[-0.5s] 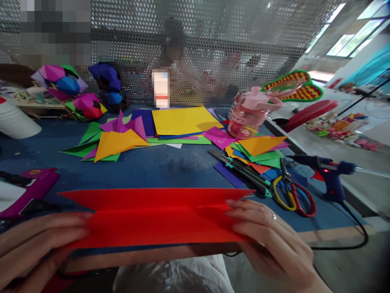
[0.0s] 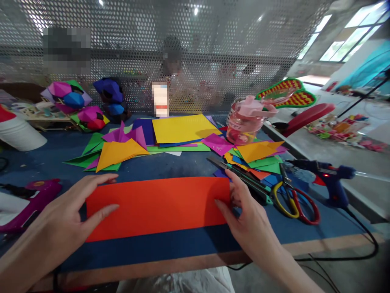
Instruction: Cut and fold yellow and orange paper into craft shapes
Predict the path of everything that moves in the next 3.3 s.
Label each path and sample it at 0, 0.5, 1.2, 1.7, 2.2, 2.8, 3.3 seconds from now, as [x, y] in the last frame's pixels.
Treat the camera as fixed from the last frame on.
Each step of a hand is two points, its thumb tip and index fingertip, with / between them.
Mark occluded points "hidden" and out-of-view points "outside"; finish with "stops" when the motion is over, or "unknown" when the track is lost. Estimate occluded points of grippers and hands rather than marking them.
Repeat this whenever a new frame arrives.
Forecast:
orange paper sheet: [160, 207] [167, 201] [168, 198] [165, 204] [165, 204] [173, 203] [172, 215]
left hand: [114, 198]/[113, 175] [103, 206]/[90, 164] [111, 192]/[115, 194] unknown
right hand: [222, 197]/[226, 170] [246, 215]/[246, 199] [231, 192]/[228, 192] [231, 191]/[228, 199] [230, 193]/[229, 201] [228, 193]/[228, 199] [221, 194]/[220, 194]

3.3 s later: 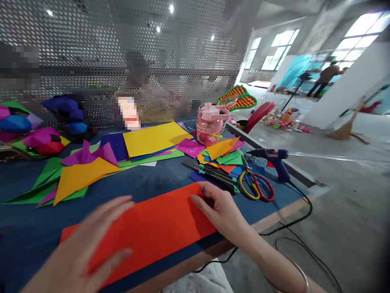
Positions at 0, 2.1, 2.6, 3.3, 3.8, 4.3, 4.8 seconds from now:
orange paper sheet: [149, 230] hidden hidden [150, 231] [142, 224] [135, 223] [140, 222]
black and green utility knife: [214, 176] [234, 208] [237, 208] [232, 217] [222, 216] [218, 212] [218, 212]
thin tan string scrap: hidden [230, 188] [230, 188] [230, 188] [230, 188] [223, 196] [216, 197]
right hand: [194, 195]/[194, 195] [244, 217]/[231, 198] [248, 218]/[237, 198] [246, 226]/[230, 209] [240, 225]/[219, 208] [235, 200]/[223, 196] [223, 192]/[222, 200]

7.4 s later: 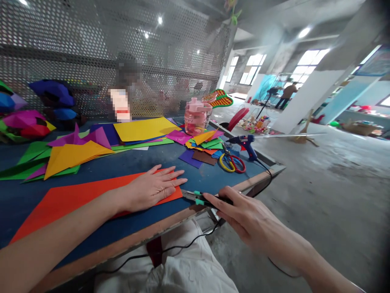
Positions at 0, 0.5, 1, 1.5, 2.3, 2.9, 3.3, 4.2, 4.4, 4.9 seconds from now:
black and green utility knife: [208, 200] [205, 200] [205, 201] [204, 201] [203, 206] [202, 211] [202, 210] [201, 213] [202, 217] [202, 223]
right hand: [225, 211]/[203, 196] [219, 208]/[201, 196] [220, 209]/[201, 196] [220, 211]/[200, 197] [215, 218]/[198, 204] [218, 224]/[198, 205] [213, 222]/[196, 203] [216, 230]/[193, 210] [212, 229]/[195, 214] [206, 231]/[194, 220]

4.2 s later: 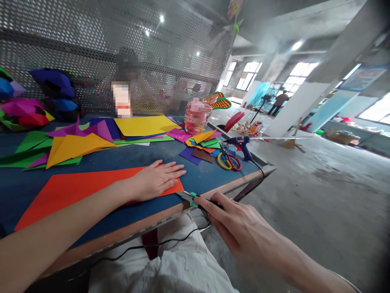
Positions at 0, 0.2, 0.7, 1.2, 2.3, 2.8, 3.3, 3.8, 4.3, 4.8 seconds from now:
orange paper sheet: [101, 181] [99, 181] [100, 183] [98, 180] [99, 180] [100, 180] [103, 181] [106, 185] stops
black and green utility knife: [202, 204] [202, 207] [202, 212] [201, 212] [203, 223] [212, 216] [212, 214] [211, 211] stops
left hand: [178, 180]/[186, 173] [178, 180]/[186, 173] [178, 180]/[186, 174] [178, 180]/[186, 173] [177, 178]/[185, 174] [175, 177]/[183, 165] [171, 169]/[166, 160] [168, 183]/[162, 163] [167, 182]/[157, 166] [169, 183]/[160, 165]
right hand: [215, 219]/[194, 200] [212, 217]/[196, 204] [207, 219]/[195, 210] [215, 224]/[200, 215] [201, 217]/[205, 224] [204, 208]/[214, 222] [206, 208]/[216, 224] [208, 204]/[213, 219] [204, 204]/[209, 218] [205, 201]/[208, 214]

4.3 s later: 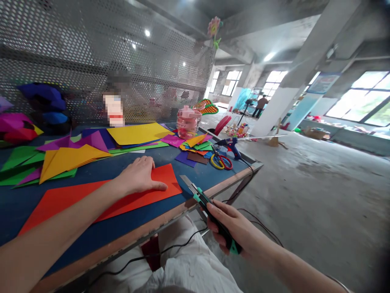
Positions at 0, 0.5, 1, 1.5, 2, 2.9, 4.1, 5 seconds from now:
orange paper sheet: [107, 195] [108, 194] [118, 202] [119, 203] [114, 207] [100, 197] [104, 195] [103, 194]
black and green utility knife: [207, 207] [209, 205] [210, 205] [208, 212] [208, 218] [210, 220] [213, 223] [211, 225]
left hand: [166, 186]/[155, 172] [167, 186]/[158, 170] [168, 170]/[167, 171] [169, 170]/[163, 169] [167, 167]/[164, 168] [169, 179]/[174, 183] [170, 185]/[182, 183] [170, 186]/[182, 183]
right hand: [203, 201]/[208, 215] [204, 199]/[207, 211] [207, 197]/[209, 209] [204, 208]/[211, 221] [202, 214]/[211, 227] [203, 216]/[209, 226] [205, 218]/[213, 231] [203, 220]/[211, 234]

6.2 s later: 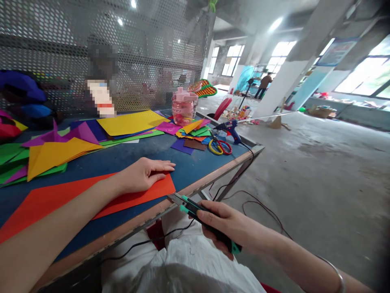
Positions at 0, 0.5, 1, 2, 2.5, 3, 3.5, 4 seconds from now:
orange paper sheet: [91, 189] [90, 191] [115, 189] [124, 198] [123, 199] [124, 200] [123, 200] hidden
black and green utility knife: [200, 214] [204, 207] [215, 193] [212, 193] [210, 195] [207, 198] [205, 201] [203, 202]
left hand: [165, 175]/[177, 171] [164, 174]/[171, 166] [180, 161]/[182, 153] [172, 179]/[182, 168] stops
right hand: [193, 211]/[203, 222] [197, 201]/[198, 211] [208, 189]/[213, 198] [206, 189]/[212, 200] [204, 193]/[210, 203] [200, 196]/[204, 204] [199, 198]/[203, 208] [197, 199]/[200, 209]

